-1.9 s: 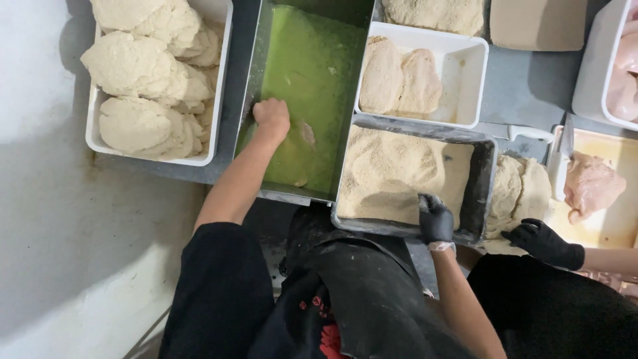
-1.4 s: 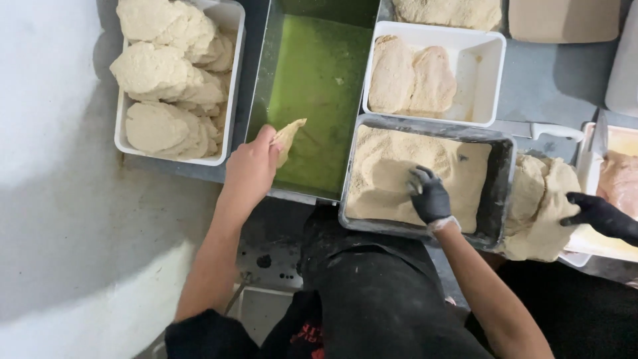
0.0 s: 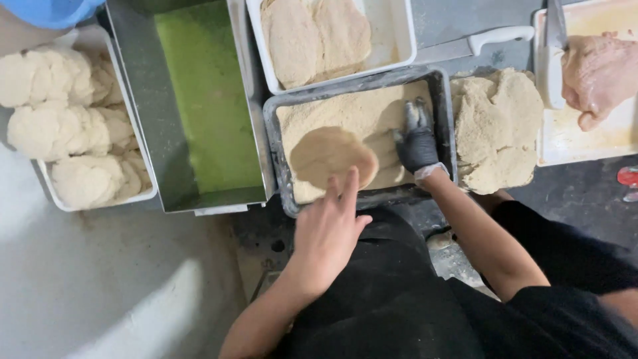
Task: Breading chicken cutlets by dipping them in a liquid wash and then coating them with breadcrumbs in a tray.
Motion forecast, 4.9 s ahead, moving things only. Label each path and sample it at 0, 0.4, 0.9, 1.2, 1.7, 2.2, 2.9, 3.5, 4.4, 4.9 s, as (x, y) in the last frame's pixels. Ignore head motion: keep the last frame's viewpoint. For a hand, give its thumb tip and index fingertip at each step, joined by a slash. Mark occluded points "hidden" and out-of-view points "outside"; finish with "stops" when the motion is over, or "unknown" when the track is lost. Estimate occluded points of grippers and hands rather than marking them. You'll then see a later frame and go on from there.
chicken cutlet: (334, 159) (353, 148) hidden hidden hidden hidden hidden hidden (337, 142) (357, 151)
left hand: (369, 218)/(350, 176) (350, 178)/(341, 155) (211, 159)/(202, 153) (211, 157)/(204, 152) (218, 155)/(210, 153) (219, 153)/(209, 150) (217, 153)/(208, 152) (220, 154)/(210, 154) (224, 152)/(215, 151) (227, 152)/(218, 151)
right hand: (394, 132)/(409, 101) (391, 101)/(401, 83) (301, 141)/(302, 126) (334, 174)/(320, 145) (320, 183)/(302, 174) (334, 178)/(319, 143) (349, 157)/(344, 125) (368, 150)/(393, 135) (378, 142)/(381, 137) (386, 148)/(396, 129)

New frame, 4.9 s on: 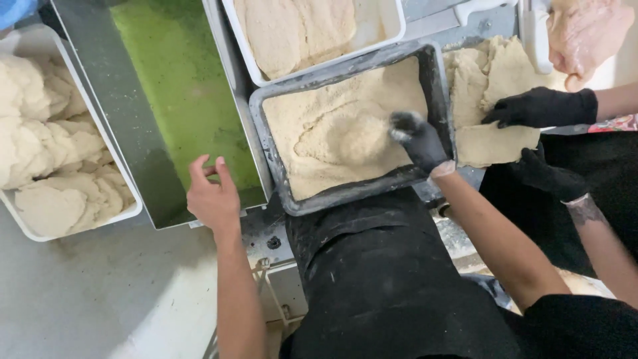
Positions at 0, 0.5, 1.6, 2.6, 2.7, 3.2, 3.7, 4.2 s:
right hand: (383, 131)/(390, 111) (329, 100)/(322, 83) (323, 153)/(308, 123) (298, 132)/(286, 105) (282, 145)/(270, 117) (315, 157)/(303, 124) (335, 127)/(326, 96) (366, 110)/(370, 95)

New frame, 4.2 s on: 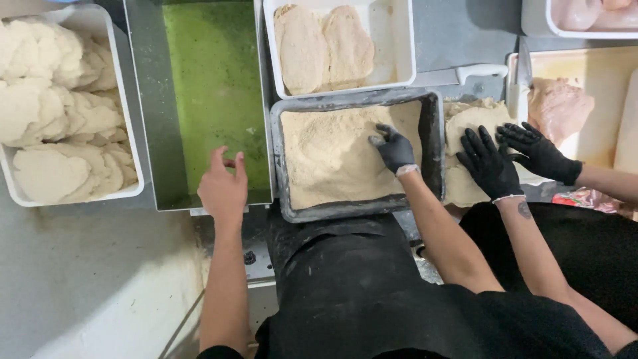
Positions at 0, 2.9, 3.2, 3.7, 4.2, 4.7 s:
chicken cutlet: (301, 49) (301, 49) (301, 49) (308, 52) (266, 46) (228, 158)
left hand: (239, 154)/(228, 152) (255, 134)/(243, 128) (318, 31)/(310, 14) (295, 16)/(297, 22) (236, 57)/(228, 59) (215, 142)/(213, 139)

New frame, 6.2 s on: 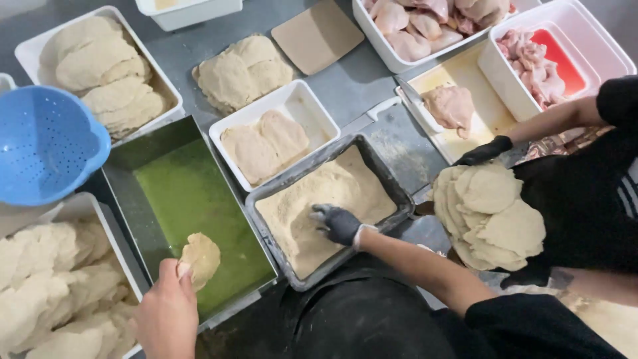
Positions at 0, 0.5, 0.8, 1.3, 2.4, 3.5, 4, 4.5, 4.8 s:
chicken cutlet: (199, 260) (220, 265) (234, 263) (310, 211) hidden hidden hidden hidden hidden
left hand: (187, 277)/(176, 277) (212, 280)/(205, 278) (229, 269)/(219, 272) (363, 229)/(326, 196) (417, 218)/(387, 193) (221, 257)/(208, 263) (226, 259)/(212, 262) stops
right hand: (317, 230)/(309, 216) (319, 212)/(309, 194) (297, 251)/(281, 228) (350, 188)/(348, 166) (285, 245)/(278, 236) (311, 243)/(292, 229) (318, 225)/(303, 205) (327, 208)/(314, 189) (324, 202)/(313, 181)

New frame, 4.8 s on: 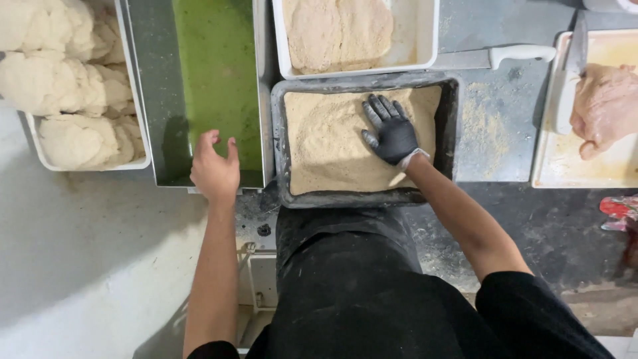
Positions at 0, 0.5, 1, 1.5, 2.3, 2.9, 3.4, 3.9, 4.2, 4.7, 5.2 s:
chicken cutlet: hidden hidden (387, 127) (359, 134) hidden hidden hidden hidden hidden hidden hidden
left hand: (230, 142)/(218, 135) (234, 142)/(220, 137) (237, 141)/(222, 135) (238, 142)/(225, 136) stops
right hand: (364, 134)/(367, 103) (380, 140)/(402, 120) (423, 121)/(414, 92) (400, 176)/(414, 147) (387, 112)/(386, 91) (329, 160)/(321, 128) (313, 159)/(297, 134) (316, 155)/(308, 122) (326, 154)/(315, 126) (343, 144)/(338, 115) (357, 136)/(353, 107)

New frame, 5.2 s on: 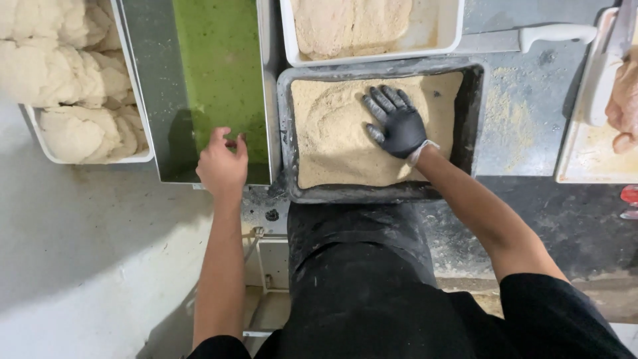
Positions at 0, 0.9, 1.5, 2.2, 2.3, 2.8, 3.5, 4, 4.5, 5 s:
chicken cutlet: hidden hidden hidden hidden hidden hidden hidden (431, 93) outside outside
left hand: (239, 139)/(231, 133) (240, 137)/(231, 131) (240, 138)/(230, 132) (240, 138)/(231, 133) (240, 139)/(231, 133) (239, 140)/(230, 133) (243, 135)/(231, 126) (241, 134)/(232, 119) outside outside
right hand: (366, 129)/(363, 97) (347, 169)/(331, 145) (322, 149)/(308, 119) (351, 132)/(348, 99) (358, 130)/(354, 97) (374, 118)/(386, 87) (387, 132)/(415, 95) (436, 106)/(452, 74) outside outside

